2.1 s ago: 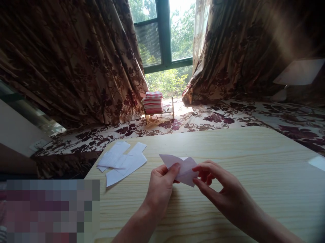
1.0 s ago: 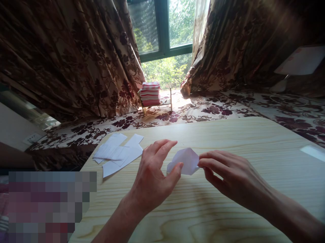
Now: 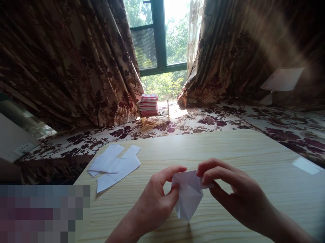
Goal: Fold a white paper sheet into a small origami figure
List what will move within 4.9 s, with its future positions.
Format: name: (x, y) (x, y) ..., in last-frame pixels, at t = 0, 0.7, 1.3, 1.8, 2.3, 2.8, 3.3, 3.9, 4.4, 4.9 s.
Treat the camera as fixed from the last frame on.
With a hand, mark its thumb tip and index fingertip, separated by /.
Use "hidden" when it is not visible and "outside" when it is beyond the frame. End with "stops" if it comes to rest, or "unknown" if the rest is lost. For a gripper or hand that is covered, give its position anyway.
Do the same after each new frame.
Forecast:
white creased paper sheet: (188, 192) (197, 199) (191, 195) (192, 202) (191, 200) (190, 201) (182, 190) (189, 217) (203, 207) (192, 202)
left hand: (180, 185)/(187, 170) (184, 183)/(190, 175) (179, 173)/(185, 176) (181, 175)/(187, 179) (177, 171)/(185, 177) (181, 177)/(185, 184) (174, 171)/(177, 176) (186, 185)/(188, 189) (198, 208)/(202, 207) (181, 180)/(183, 188)
right hand: (208, 181)/(207, 189) (209, 165)/(213, 171) (193, 182)/(188, 160) (192, 196)/(181, 178) (193, 193)/(180, 173) (191, 183)/(192, 187) (187, 199)/(182, 175) (191, 184)/(187, 166) (200, 169)/(197, 161) (191, 187)/(189, 188)

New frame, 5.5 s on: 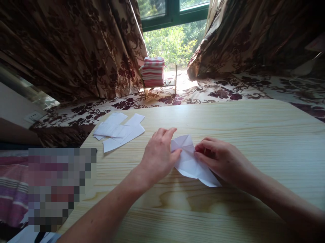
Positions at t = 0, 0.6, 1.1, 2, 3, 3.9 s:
white creased paper sheet: (191, 163) (195, 167) (191, 169) (190, 172) (193, 173) (194, 175)
left hand: (177, 148)/(180, 133) (188, 170)/(188, 166) (184, 168)/(186, 161) (178, 163)/(184, 156) (182, 164)/(185, 158) (182, 164)/(184, 156)
right hand: (197, 153)/(197, 157) (194, 155)/(194, 157) (195, 156)/(191, 158) (195, 159)/(192, 166) (198, 157)/(190, 159) (193, 151)/(191, 154)

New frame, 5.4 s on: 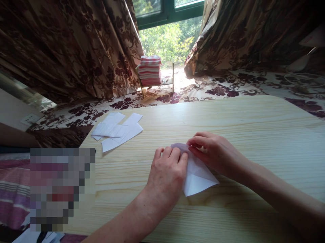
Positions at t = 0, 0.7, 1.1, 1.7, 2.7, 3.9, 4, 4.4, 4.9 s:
right hand: (192, 147)/(188, 149) (193, 151)/(192, 157) (195, 152)/(191, 158) (196, 161)/(190, 158) (197, 154)/(189, 150) (207, 153)/(192, 157) (206, 151)/(191, 152) (197, 153)/(196, 153) (194, 150)/(193, 155)

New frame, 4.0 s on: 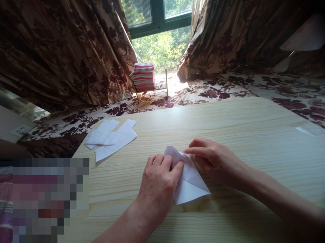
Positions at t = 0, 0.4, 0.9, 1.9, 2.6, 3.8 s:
white creased paper sheet: (187, 178) (188, 177) (186, 177) (186, 178) (187, 176) (179, 160)
left hand: (178, 169)/(183, 163) (178, 169)/(181, 164) (177, 169)/(181, 163) (177, 168)/(178, 164) (177, 168)/(179, 160) (180, 140)/(180, 139)
right hand: (197, 155)/(183, 157) (188, 158)/(188, 158) (186, 155)/(185, 160) (185, 156)/(184, 161) (191, 155)/(186, 153) (185, 146)/(184, 155)

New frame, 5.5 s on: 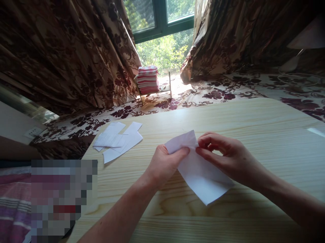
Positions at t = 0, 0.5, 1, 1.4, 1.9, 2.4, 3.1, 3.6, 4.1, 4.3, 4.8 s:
white creased paper sheet: (196, 168) (193, 169) (198, 169) (199, 168) (203, 175) (198, 170) (197, 173) (192, 174) (192, 177) (191, 177) (191, 175)
left hand: (191, 149)/(193, 150) (191, 144)/(193, 150) (193, 152)/(195, 153) (195, 150)/(196, 147) (197, 151)/(194, 153) (193, 149)/(192, 149) (188, 150)/(185, 144) (181, 152)/(183, 158) (181, 150)/(180, 158) stops
right hand: (197, 149)/(199, 154) (196, 156)/(199, 159) (200, 144)/(200, 149) (196, 147)/(192, 148) (197, 150)/(197, 154) (200, 147)/(201, 150) (198, 150)/(201, 156) (200, 171)/(193, 166) (202, 171)/(192, 168) (201, 171)/(191, 167) (204, 178)/(193, 170)

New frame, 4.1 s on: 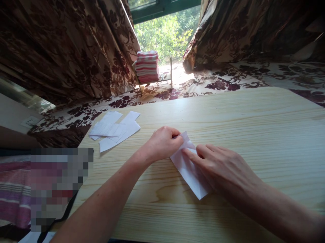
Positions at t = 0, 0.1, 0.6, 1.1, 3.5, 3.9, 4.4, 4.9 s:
white creased paper sheet: (189, 167) (188, 166) (188, 164) (189, 165) (195, 171) (194, 167) (192, 166) (191, 164)
left hand: (179, 139)/(177, 147) (179, 139)/(177, 147) (180, 140)/(177, 148) (181, 140)/(182, 148) (189, 143)/(181, 155) (184, 140)/(186, 147) (178, 144)/(184, 147) (178, 145)/(178, 151)
right hand: (200, 161)/(190, 158) (199, 161)/(188, 157) (201, 168)/(190, 160) (207, 171)/(198, 167) (210, 161)/(205, 160) (194, 150)/(198, 152) (193, 152)/(197, 154) (193, 151)/(193, 152)

